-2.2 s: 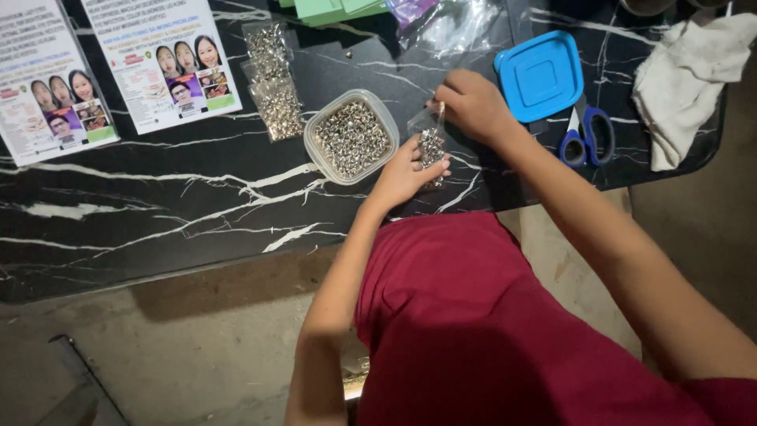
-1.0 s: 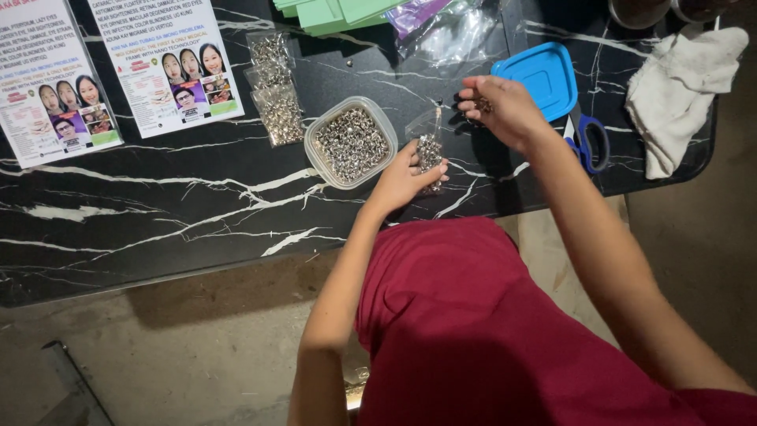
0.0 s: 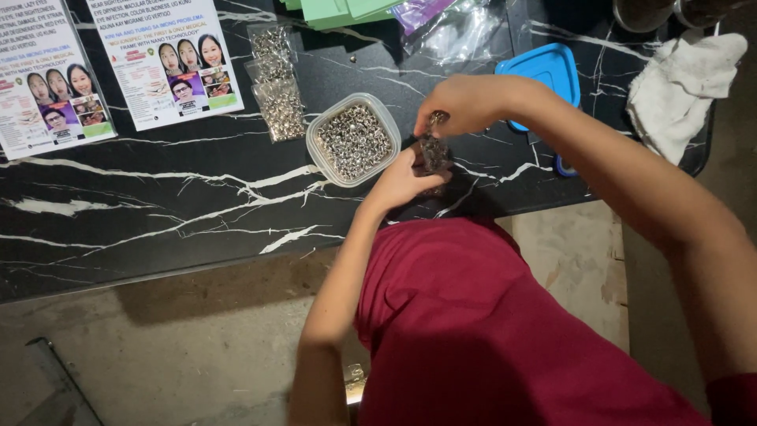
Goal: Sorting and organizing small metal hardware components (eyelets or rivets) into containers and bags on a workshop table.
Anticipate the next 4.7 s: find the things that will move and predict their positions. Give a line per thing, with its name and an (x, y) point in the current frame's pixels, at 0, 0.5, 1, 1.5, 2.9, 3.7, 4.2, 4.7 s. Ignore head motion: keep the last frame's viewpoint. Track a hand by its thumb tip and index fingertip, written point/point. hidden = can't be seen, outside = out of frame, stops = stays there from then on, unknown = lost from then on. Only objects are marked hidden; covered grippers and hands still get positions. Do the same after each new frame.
right hand: (435, 135)/(416, 130) (434, 141)/(417, 136) (469, 121)/(467, 89) (475, 120)/(463, 94) (434, 129)/(427, 118) (447, 107)/(435, 103) (458, 104)/(455, 94) (450, 105)/(442, 102)

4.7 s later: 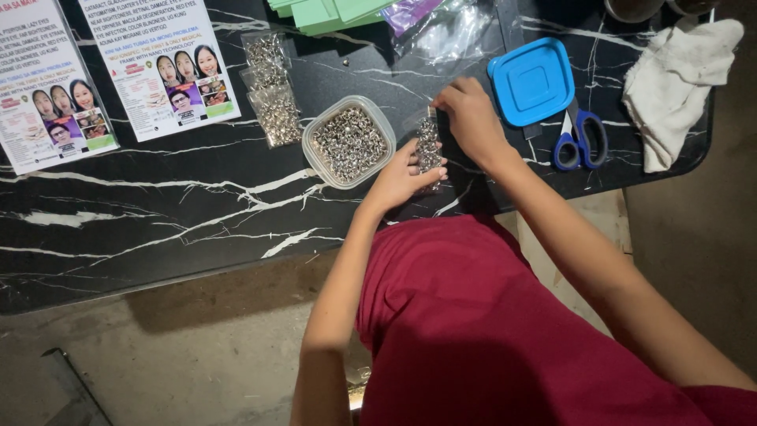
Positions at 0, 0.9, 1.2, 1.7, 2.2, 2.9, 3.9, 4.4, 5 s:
small clear bag of metal eyelets: (428, 147) (428, 150) (432, 149) (441, 149) (459, 142) (466, 116) (467, 139) (464, 129) (456, 101)
left hand: (441, 171)/(438, 148) (438, 176)/(435, 150) (440, 176)/(438, 147) (454, 172)/(446, 152) (447, 154)/(470, 154) (471, 155)/(465, 115) (450, 113)/(466, 98) (433, 100)/(454, 87) (432, 101)/(434, 64)
right hand: (444, 106)/(437, 103) (428, 128)/(421, 121) (439, 121)/(433, 101) (444, 115)/(448, 108) (476, 74)/(471, 76) (489, 87)/(478, 85) (493, 99)/(484, 86) (491, 130)/(471, 111) (473, 127)/(468, 111)

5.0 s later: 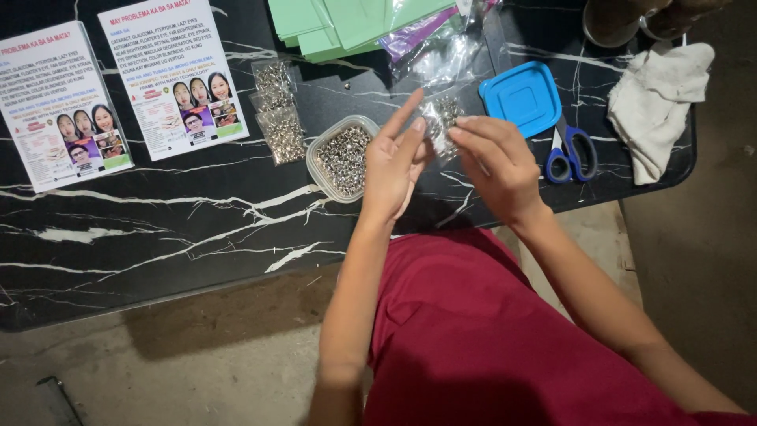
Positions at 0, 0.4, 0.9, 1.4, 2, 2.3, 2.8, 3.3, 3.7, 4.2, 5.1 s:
small clear bag of metal eyelets: (442, 125) (454, 109) (431, 128) (432, 135) (284, 146) (290, 155) (290, 162) (285, 142) (280, 127) (289, 119) (289, 119)
left hand: (421, 126)/(422, 95) (439, 131)/(440, 111) (433, 148)/(427, 137) (425, 145)/(421, 137) (276, 148)/(268, 145) (281, 161)/(271, 145) (315, 162)/(244, 151) (310, 137)/(242, 135) (307, 131)/(226, 121) (330, 174)/(307, 158) (357, 136)/(347, 108)
right hand: (459, 149)/(453, 134) (470, 132)/(475, 116) (451, 150)/(444, 140) (448, 149)/(442, 143) (463, 161)/(456, 151) (458, 173)/(450, 164) (458, 173)/(452, 164) (459, 175)/(452, 165) (458, 173)/(452, 164) (470, 162)/(465, 155) (459, 151)/(454, 149)

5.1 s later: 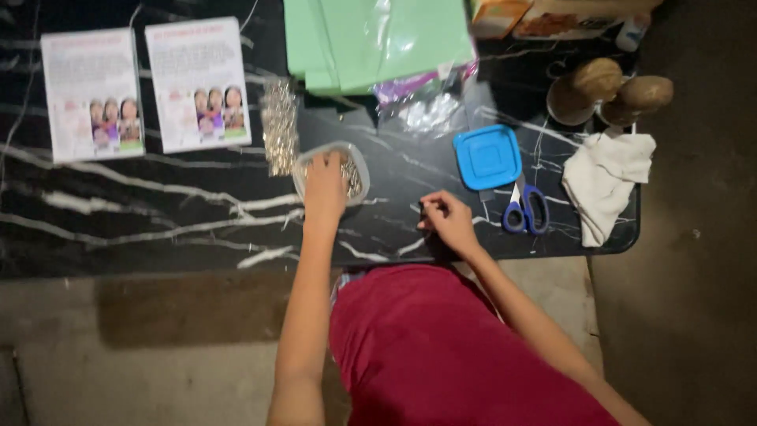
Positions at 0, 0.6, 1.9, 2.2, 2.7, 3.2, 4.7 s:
handful of silver eyelets: hidden hidden hidden (342, 162) (337, 166) (321, 175) (327, 188)
left hand: (342, 182)/(337, 158) (339, 178)/(338, 169) (353, 188)/(346, 164) (351, 169)/(341, 157) (338, 151)/(340, 154) (320, 158)/(322, 164) (322, 174)/(327, 169)
right hand: (426, 206)/(423, 204) (429, 209)/(425, 207) (430, 200)/(427, 198) (433, 201)/(431, 198) (431, 199)/(429, 196) (344, 132)/(336, 121) (355, 164)/(351, 159)

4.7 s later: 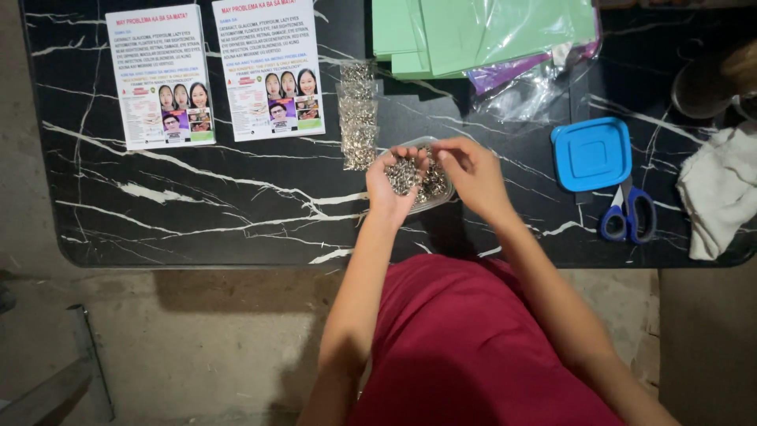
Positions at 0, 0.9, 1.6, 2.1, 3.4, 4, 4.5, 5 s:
handful of silver eyelets: (401, 176) (425, 173) (431, 172) (426, 174) (452, 188) (426, 177) (415, 175) (406, 168)
left hand: (395, 159)/(402, 154) (401, 154)/(434, 158) (425, 164)/(430, 124) (415, 152)/(367, 127) (456, 154)/(476, 152) (424, 150)/(427, 153) (415, 143)/(414, 159) (403, 140)/(413, 144)
right hand: (442, 154)/(436, 146) (440, 146)/(420, 134) (437, 143)/(411, 143) (437, 144)/(423, 145) (466, 169)/(451, 166) (539, 150)/(526, 148) (535, 172)/(538, 165) (479, 168)/(484, 150)

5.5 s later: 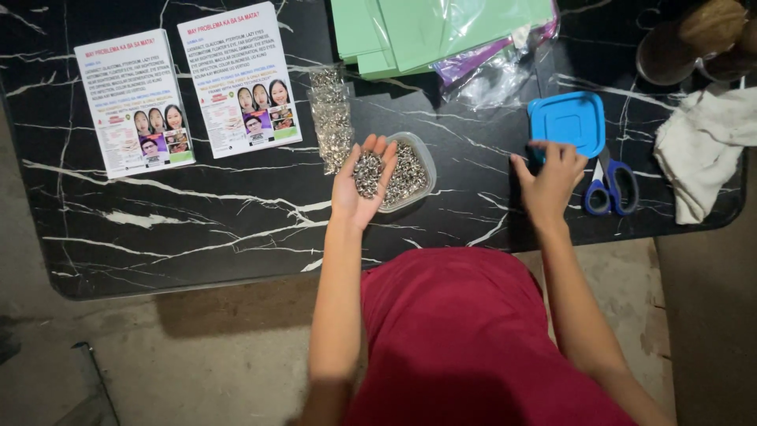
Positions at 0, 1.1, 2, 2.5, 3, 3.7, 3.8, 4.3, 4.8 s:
blue square plastic lid: (567, 127) (476, 158) stops
handful of silver eyelets: (368, 174) (390, 174) (398, 174) (403, 175) (407, 176) (403, 171) (402, 171) (401, 169) (413, 168)
left hand: (356, 146)/(372, 140) (384, 146)/(407, 133) (394, 147)/(414, 135) (400, 148)/(422, 137) (404, 149)/(427, 140) (403, 146)/(426, 137) (404, 142)/(427, 134) (402, 144)/(424, 136) (408, 140)/(431, 126)
right hand: (516, 156)/(534, 143) (412, 170)/(415, 162) (477, 161)/(482, 155) (421, 177)/(423, 160) (435, 175)/(438, 166) (428, 178)/(430, 163) (422, 180)/(421, 165) (473, 165)/(476, 152) (436, 184)/(439, 170)

